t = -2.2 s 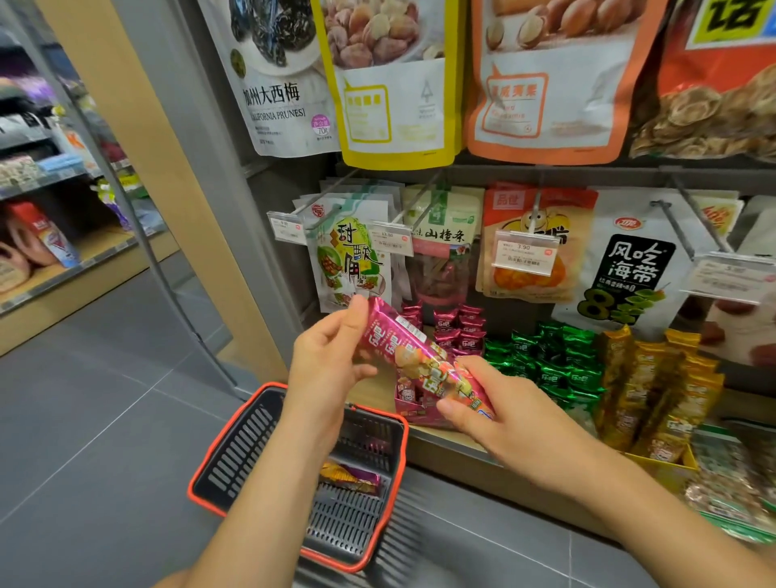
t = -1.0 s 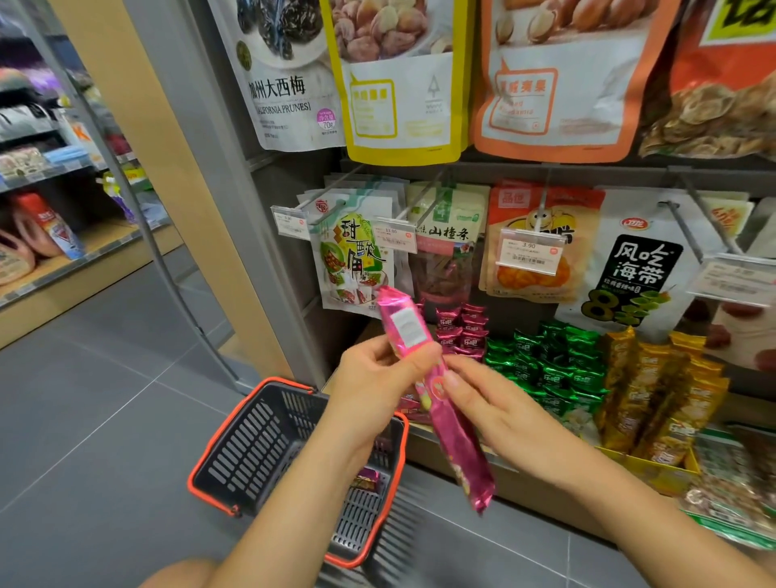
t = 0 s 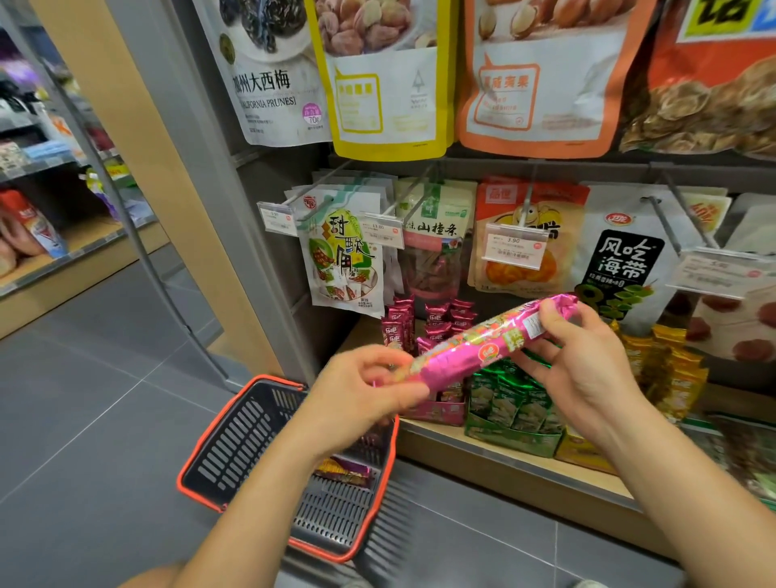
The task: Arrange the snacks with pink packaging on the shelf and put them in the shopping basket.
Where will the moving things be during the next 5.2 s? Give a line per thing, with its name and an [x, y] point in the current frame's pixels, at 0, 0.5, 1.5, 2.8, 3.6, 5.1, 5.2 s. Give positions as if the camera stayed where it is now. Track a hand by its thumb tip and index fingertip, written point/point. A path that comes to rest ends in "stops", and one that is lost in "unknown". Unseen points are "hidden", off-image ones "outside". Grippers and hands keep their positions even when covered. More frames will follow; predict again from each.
long pink snack pack: [475, 347] [438, 343] [442, 360] [357, 430] [402, 337] hidden hidden
left hand: [428, 382]/[419, 364] [339, 312]/[360, 352] [375, 368]/[381, 354] [372, 374]/[362, 360] [402, 319]/[402, 294] [388, 338]/[396, 322] [388, 333]/[395, 325]
right hand: [537, 300]/[537, 294] [505, 315]/[495, 326] [491, 331]/[492, 321] [437, 391]/[429, 368] [430, 369]/[420, 340] [421, 353]/[420, 336] [418, 353]/[420, 336]

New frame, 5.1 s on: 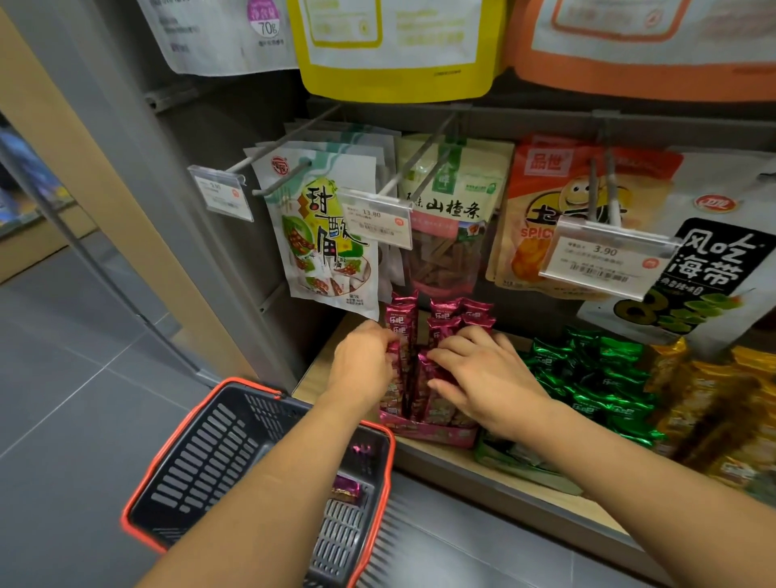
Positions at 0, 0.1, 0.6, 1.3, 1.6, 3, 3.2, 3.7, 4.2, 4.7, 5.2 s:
long pink snack pack: [393, 382] [391, 381] [400, 458] [443, 512] [369, 460] [440, 410] [463, 407] [416, 398] [393, 419] [400, 419] [383, 391]
left hand: [384, 349]/[396, 328] [384, 345]/[394, 333] [384, 345]/[363, 345] [334, 338]/[334, 387] [268, 324]/[293, 346] [423, 509]/[412, 471] [408, 520]/[401, 476] [334, 459]/[321, 408] [293, 426]/[312, 399] [375, 474]/[382, 423] [394, 377]/[394, 333]
right hand: [428, 379]/[427, 350] [424, 379]/[426, 350] [377, 450]/[353, 396] [363, 474]/[386, 457] [362, 485]/[355, 444] [450, 330]/[456, 326] [490, 316]/[491, 321] [478, 374]/[484, 324] [474, 352]/[459, 353] [410, 433]/[411, 370] [436, 360]/[421, 346]

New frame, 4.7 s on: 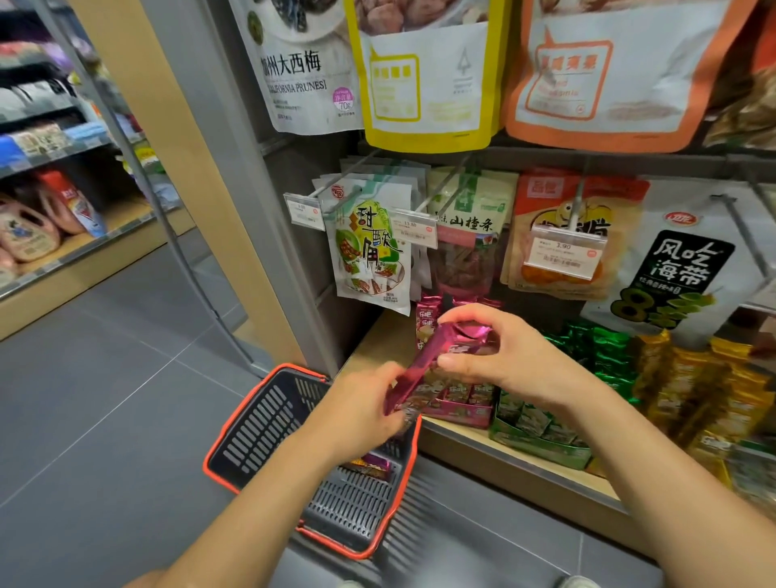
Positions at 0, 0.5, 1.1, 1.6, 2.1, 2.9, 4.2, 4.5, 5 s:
long pink snack pack: [427, 361] [415, 349] [428, 377] [424, 371] stops
long pink snack pack: hidden hidden hidden [423, 325] [453, 299] [449, 394] [441, 373] [444, 362] [399, 368]
left hand: [407, 412]/[413, 377] [422, 343]/[423, 310] [432, 370]/[429, 360] [421, 356]/[425, 358] [394, 345]/[409, 339] [457, 383]/[452, 342] [389, 344]/[405, 338] [399, 333]/[407, 328] [333, 304]/[351, 301]
right hand: [433, 360]/[435, 327] [454, 331]/[442, 321] [432, 308]/[427, 285] [420, 319]/[423, 308] [486, 302]/[474, 274] [446, 324]/[403, 350] [438, 351]/[447, 383] [443, 354]/[461, 373] [388, 406]/[402, 363]

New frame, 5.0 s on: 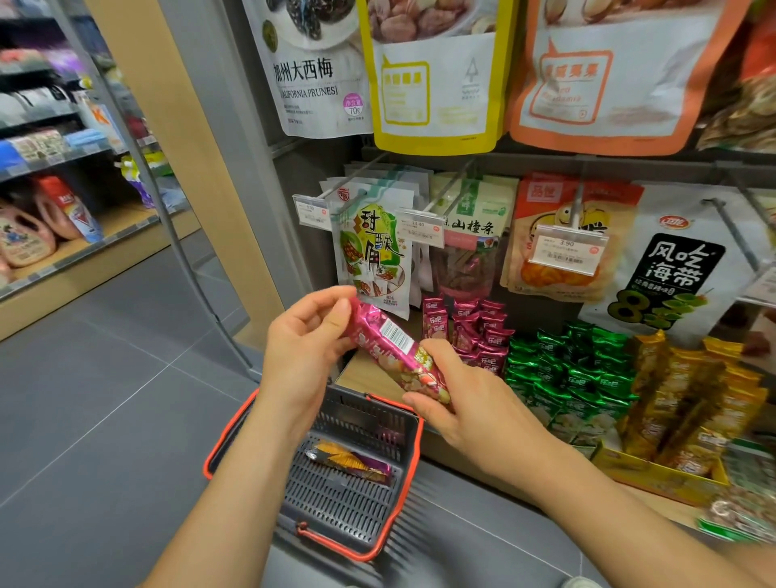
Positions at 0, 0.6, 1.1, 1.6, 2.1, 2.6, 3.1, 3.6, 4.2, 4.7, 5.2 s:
long pink snack pack: [410, 361] [379, 360] [371, 354] [370, 339] [419, 338] [425, 376] [414, 380] [411, 371] [485, 351] [531, 306] [477, 297]
left hand: [346, 298]/[362, 296] [299, 288]/[318, 290] [327, 295]/[346, 297] [367, 318]/[351, 300] [386, 357]/[381, 329] [450, 365]/[430, 327] [334, 308]/[350, 300] [335, 303]/[343, 310] [381, 317]/[381, 327] [429, 322]/[432, 309] [443, 341]/[444, 337]
right hand: [399, 398]/[413, 357] [410, 385]/[400, 397] [397, 391]/[397, 391] [397, 379]/[393, 360] [458, 325]/[472, 303] [434, 345]/[408, 316] [411, 383]/[397, 381] [415, 410]/[423, 346] [535, 345]/[524, 332] [559, 317]/[559, 300] [510, 311]/[508, 275]

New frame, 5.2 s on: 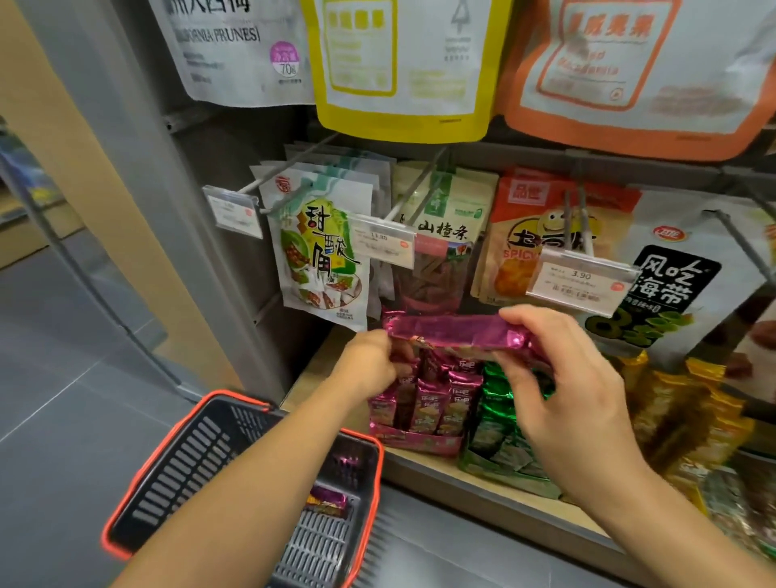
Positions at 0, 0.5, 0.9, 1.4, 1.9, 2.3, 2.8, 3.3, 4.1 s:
long pink snack pack: [458, 336] [414, 342] [405, 354] hidden hidden hidden hidden hidden hidden
long pink snack pack: hidden hidden hidden [397, 333] [383, 340] [311, 371] [406, 523] [408, 492] [395, 480]
left hand: [408, 367]/[409, 360] [407, 381]/[416, 377] [396, 367]/[400, 351] [381, 325]/[397, 302] [376, 320]/[383, 303] [290, 318]/[285, 302] [260, 356]/[282, 387] [271, 350]/[276, 386] [291, 371]/[308, 411]
right hand: [500, 356]/[499, 309] [422, 337]/[401, 293] [397, 346]/[390, 343] [401, 369]/[405, 356] [400, 369]/[409, 347] [380, 346]/[377, 317] [374, 539]/[355, 478] [376, 549]/[358, 443] [402, 538]/[392, 417]

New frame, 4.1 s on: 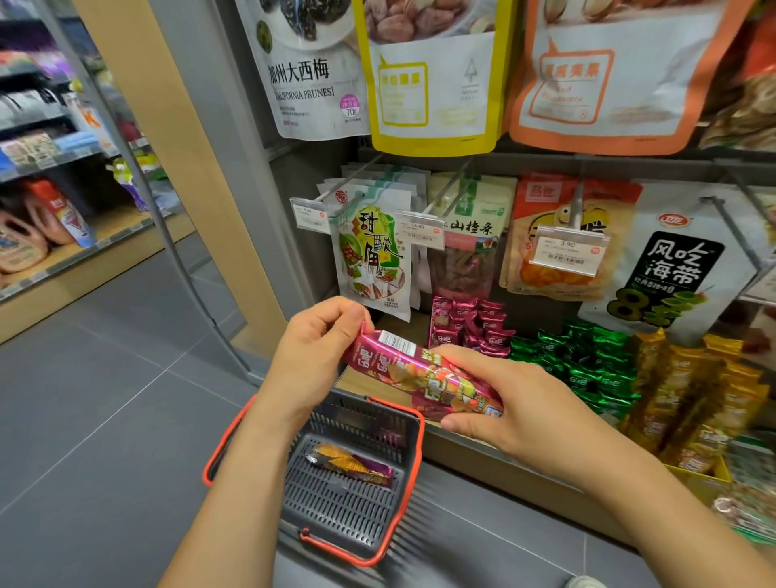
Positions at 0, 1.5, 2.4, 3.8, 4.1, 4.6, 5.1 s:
long pink snack pack: [430, 376] [422, 366] [468, 365] [451, 395] [444, 376] [461, 330] [475, 315]
left hand: [362, 304]/[372, 332] [439, 340]/[432, 336] [402, 377]/[391, 348] [375, 316]/[387, 322] [341, 306]/[346, 323] [403, 368]/[395, 347] [409, 330]/[420, 313]
right hand: [436, 423]/[428, 342] [429, 400]/[428, 373] [525, 361]/[524, 336] [438, 439]/[443, 390] [463, 397]/[431, 366] [502, 303]/[510, 300] [510, 312]/[507, 295]

